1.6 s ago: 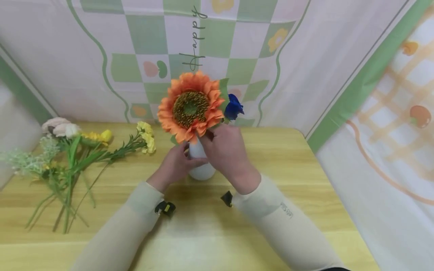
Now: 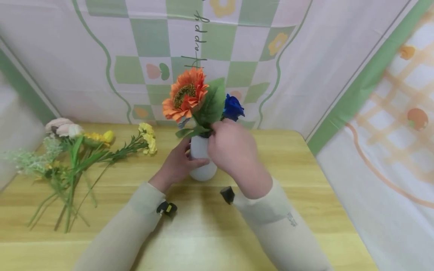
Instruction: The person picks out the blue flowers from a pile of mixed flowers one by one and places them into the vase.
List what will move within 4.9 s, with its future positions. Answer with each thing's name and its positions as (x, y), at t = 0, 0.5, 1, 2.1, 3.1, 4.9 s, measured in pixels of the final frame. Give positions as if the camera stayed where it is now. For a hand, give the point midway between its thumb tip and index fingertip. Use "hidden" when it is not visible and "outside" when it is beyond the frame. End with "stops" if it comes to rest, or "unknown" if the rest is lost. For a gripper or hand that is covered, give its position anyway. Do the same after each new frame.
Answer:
orange sunflower: (187, 98) (175, 110) (173, 105) (180, 106) stops
right hand: (222, 138) (214, 132) (210, 131) (218, 146) (252, 155) (293, 173)

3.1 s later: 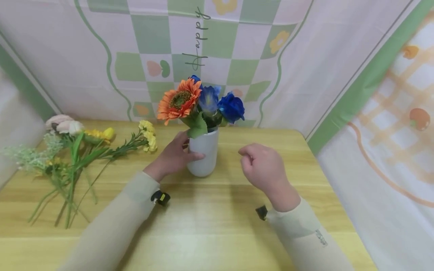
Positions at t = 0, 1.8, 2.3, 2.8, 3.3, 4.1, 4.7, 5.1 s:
yellow sunflower: (94, 135) hidden hidden hidden (54, 92) (33, 69) (147, 118) (207, 148)
yellow tulip: (108, 133) (108, 133) (108, 133) (108, 133) (95, 106) (113, 141) stops
right hand: (253, 153) (293, 173) (294, 174) (289, 176) (289, 178) (284, 180) (257, 190) (230, 195)

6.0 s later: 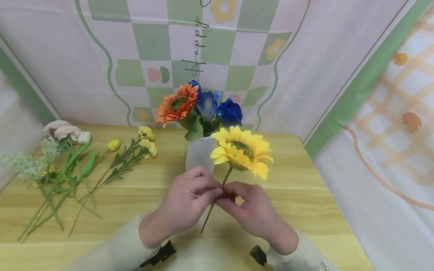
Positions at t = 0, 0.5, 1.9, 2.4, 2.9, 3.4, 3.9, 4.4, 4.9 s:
yellow sunflower: (240, 153) (275, 140) (212, 103) (185, 113) (181, 114) (183, 119) (184, 116) (191, 119) (189, 117)
left hand: (232, 191) (218, 173) (207, 148) (208, 147) (208, 146) (207, 148) (206, 148) (205, 147) (206, 151)
right hand: (226, 199) (244, 174) (217, 120) (213, 135) (209, 127) (203, 128) (204, 130) (211, 145) (243, 152)

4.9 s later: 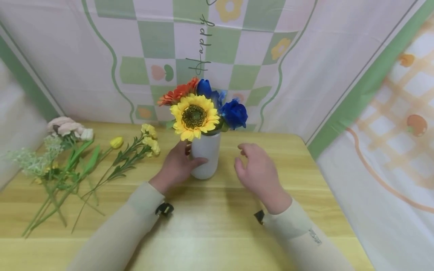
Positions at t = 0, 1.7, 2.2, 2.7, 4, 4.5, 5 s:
white tulip: (87, 135) hidden hidden hidden (267, 173) (282, 157) (336, 133)
right hand: (246, 152) (288, 180) (290, 182) (288, 183) (217, 195) (228, 184) (251, 161)

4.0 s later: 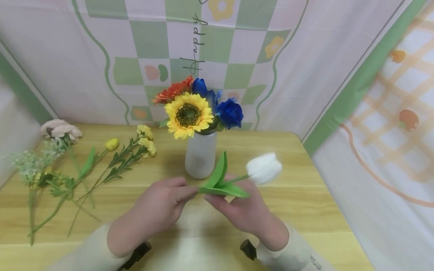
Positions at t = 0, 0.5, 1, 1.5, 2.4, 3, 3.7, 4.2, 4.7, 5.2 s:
white tulip: (262, 169) (276, 154) (328, 129) (400, 125) (237, 103) (232, 100) (224, 106) (235, 106) (221, 103) (221, 103)
left hand: (207, 193) (216, 188) (208, 177) (197, 152) (210, 145) (210, 145) (211, 142) (210, 141) (211, 141) (180, 157)
right hand: (213, 193) (224, 182) (246, 159) (279, 130) (226, 132) (222, 133) (224, 124) (229, 122) (229, 130) (244, 144)

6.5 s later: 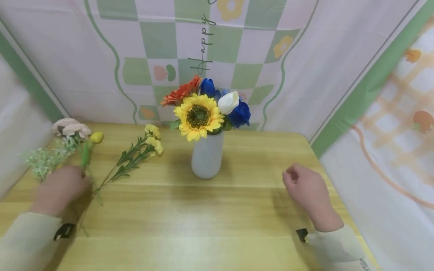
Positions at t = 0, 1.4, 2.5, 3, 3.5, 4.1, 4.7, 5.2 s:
yellow carnation: (152, 131) (74, 59) (340, 197) (413, 206) (398, 206) (393, 221) (288, 157) hidden
left hand: (95, 182) (100, 150) (218, 203) (219, 200) (202, 171) (210, 145) (214, 147) (215, 148)
right hand: (295, 173) (295, 180) (239, 196) (271, 182) (311, 155) (292, 146) (240, 130) unknown

